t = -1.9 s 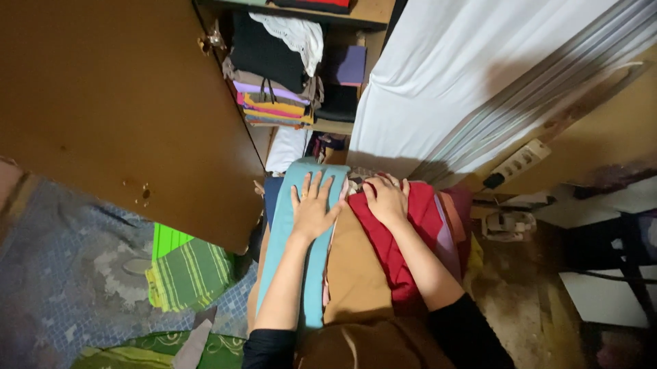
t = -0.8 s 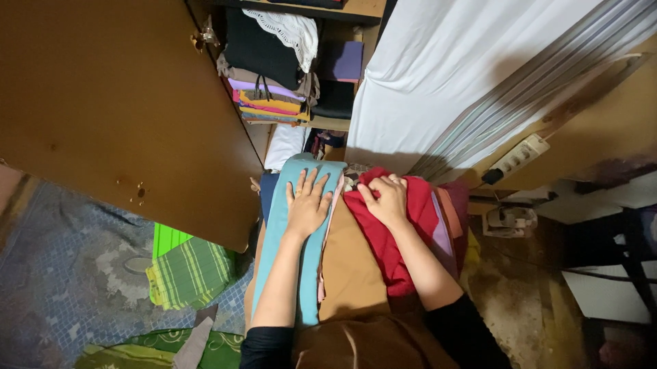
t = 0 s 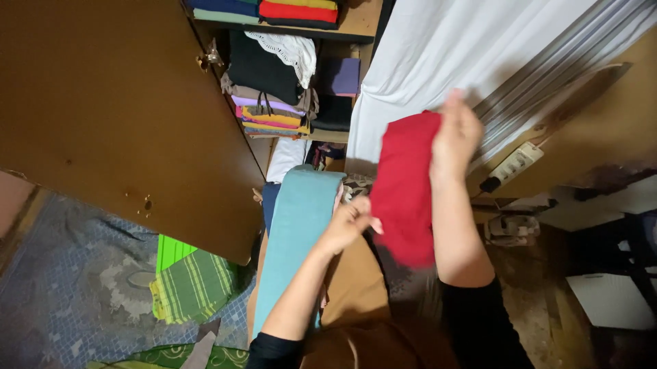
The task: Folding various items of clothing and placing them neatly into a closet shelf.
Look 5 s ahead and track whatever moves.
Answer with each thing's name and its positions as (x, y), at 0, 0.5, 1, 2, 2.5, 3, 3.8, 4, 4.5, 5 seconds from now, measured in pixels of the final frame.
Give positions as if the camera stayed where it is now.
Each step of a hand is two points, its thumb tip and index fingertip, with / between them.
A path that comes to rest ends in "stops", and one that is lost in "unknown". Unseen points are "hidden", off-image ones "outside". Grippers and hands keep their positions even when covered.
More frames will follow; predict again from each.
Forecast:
red scarf: (407, 187) (376, 187) (351, 190) (342, 175) (347, 182) (335, 170) (373, 177) (374, 179) (345, 178) (332, 181)
left hand: (379, 221)/(380, 216) (365, 191)/(360, 206) (319, 162)/(323, 165) (391, 194)/(395, 162) unknown
right hand: (455, 98)/(441, 122) (382, 128)/(380, 130) (360, 196)/(358, 166) (363, 199)/(376, 205) (362, 205)/(376, 206) (360, 200)/(366, 203) (393, 154)/(391, 154) (397, 152)/(396, 152) (406, 142)/(407, 141) (332, 177)/(334, 169)

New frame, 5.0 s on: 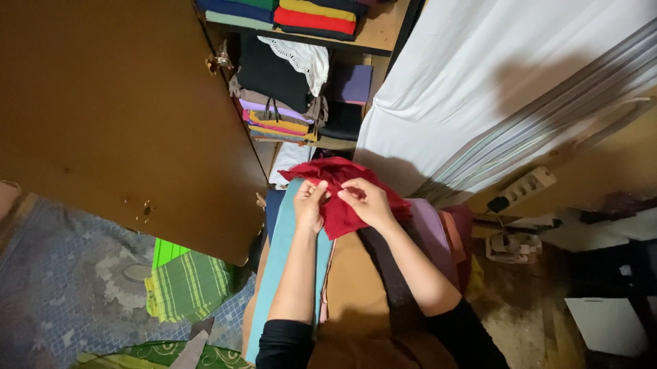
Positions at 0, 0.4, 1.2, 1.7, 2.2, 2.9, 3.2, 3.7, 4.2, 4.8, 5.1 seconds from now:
red scarf: (339, 195) (345, 192) (343, 182) (341, 178) (338, 172) (354, 131) (371, 148) (340, 140) (382, 152) (366, 146) (383, 149)
left hand: (325, 182)/(320, 185) (321, 182)/(316, 186) (322, 182)/(319, 184) (324, 182)/(324, 182) (329, 180)/(329, 181) (262, 86)/(252, 74) (309, 129)/(299, 117) (252, 98)/(249, 86) (274, 144)/(270, 138) (210, 118)/(214, 111) (206, 140)/(207, 135)
right hand: (341, 193)/(343, 184) (361, 188)/(372, 176) (363, 170)/(363, 167) (364, 168)/(359, 165) (347, 177)/(355, 175) (457, 90)/(453, 86) (464, 93)/(457, 96) (406, 162)/(414, 134) (488, 128)/(498, 117) (528, 116)/(527, 108) (569, 120)/(556, 117)

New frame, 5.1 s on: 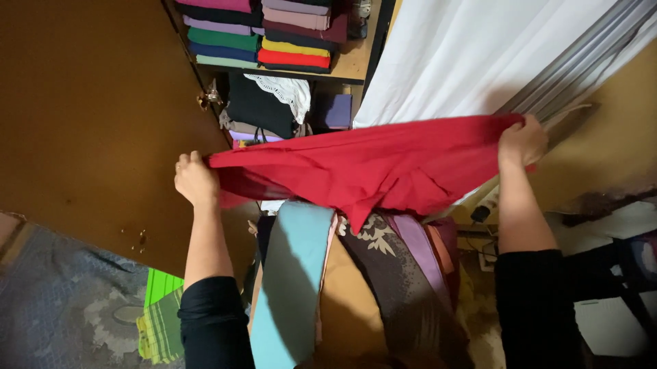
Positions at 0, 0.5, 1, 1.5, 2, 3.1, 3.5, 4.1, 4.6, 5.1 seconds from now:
red scarf: (364, 164) (356, 164) (350, 181) (339, 150) (357, 157) (367, 158) (383, 204) (365, 132) (398, 158) (377, 144)
left hand: (199, 167)/(199, 163) (196, 150)/(197, 143) (221, 163)/(232, 169) (233, 162)/(235, 164) (209, 137)/(209, 121) (212, 144)/(215, 127) (230, 212)/(228, 215) (178, 77)/(174, 70) (250, 122)/(251, 121) (199, 88)/(193, 84)
right hand: (525, 126)/(514, 125) (515, 129)/(514, 116) (486, 153)/(478, 148) (487, 134)/(483, 120) (527, 125)/(525, 103) (531, 131)/(543, 116) (478, 190)/(485, 186) (551, 109)/(550, 110) (586, 93)/(570, 93) (589, 87)/(582, 87)

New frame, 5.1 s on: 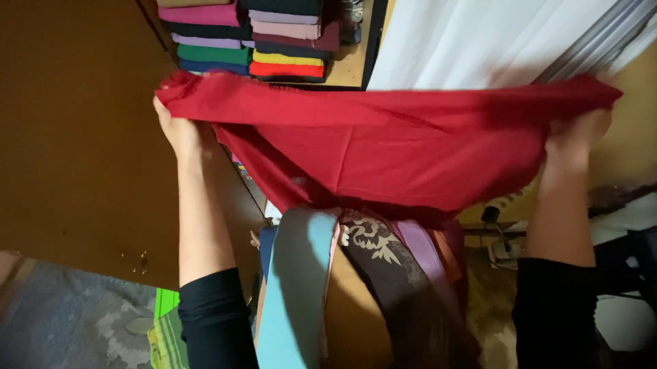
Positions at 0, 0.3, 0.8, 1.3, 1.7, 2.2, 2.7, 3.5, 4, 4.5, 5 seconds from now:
red scarf: (375, 149) (389, 154) (414, 185) (428, 210) (366, 224) (358, 225) (350, 224) (345, 232) (340, 235) (351, 241) (351, 246)
left hand: (192, 101)/(186, 98) (176, 125)/(179, 126) (231, 186)/(231, 187) (338, 208)/(347, 198) (358, 213)/(362, 192) (336, 220)/(336, 203) (310, 200)/(316, 203) (347, 213)/(347, 211) (324, 216)/(322, 215) (338, 224)/(339, 225) (343, 228)/(344, 227)
right hand: (593, 79)/(585, 78) (589, 82)/(585, 69) (560, 129)/(549, 99) (470, 175)/(440, 140) (386, 210)/(361, 192) (390, 225)/(366, 213) (382, 234)/(367, 215) (352, 253)/(351, 254) (364, 218)/(363, 214) (351, 214)/(344, 219) (350, 226)/(353, 218)

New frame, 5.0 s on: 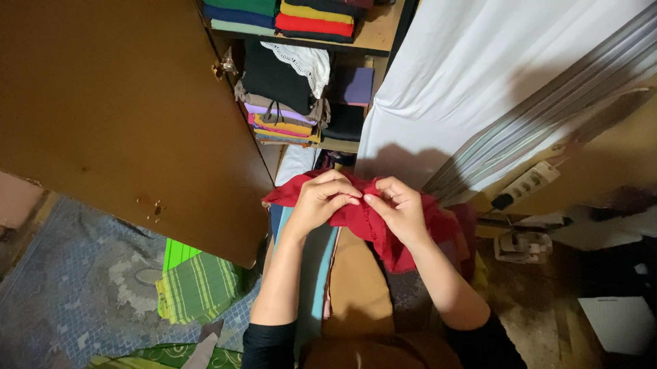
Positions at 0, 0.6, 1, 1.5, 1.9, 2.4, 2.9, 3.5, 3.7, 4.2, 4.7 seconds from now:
red scarf: (364, 217) (361, 221) (354, 214) (340, 209) (349, 201) (364, 192) (395, 200) (400, 104) (393, 84) (407, 66) (422, 73)
left hand: (359, 197)/(360, 196) (360, 204)/(365, 184) (355, 186)/(348, 178) (336, 180)/(326, 171) (339, 161)/(324, 159) (373, 144)/(367, 135) (402, 134)/(394, 135) outside outside outside outside
right hand: (365, 197)/(369, 189) (366, 201)/(359, 197) (361, 194)/(359, 177) (345, 186)/(341, 178) (366, 174)/(360, 162) (388, 177)/(391, 167) (453, 203)/(455, 183) (443, 190)/(451, 179) (455, 185)/(454, 186) (549, 148)/(552, 145) outside

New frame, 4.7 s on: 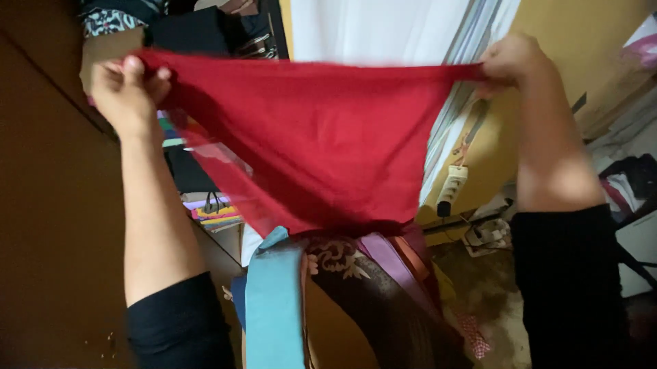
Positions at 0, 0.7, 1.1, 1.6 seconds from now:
red scarf: (313, 138) (328, 158) (334, 152) (335, 218)
left hand: (134, 58)/(130, 68) (186, 109)/(173, 112) (187, 101)/(175, 107) (266, 160)/(255, 171)
right hand: (485, 68)/(475, 65) (481, 58)/(478, 57) (492, 39)/(488, 33) (394, 261)/(384, 265)

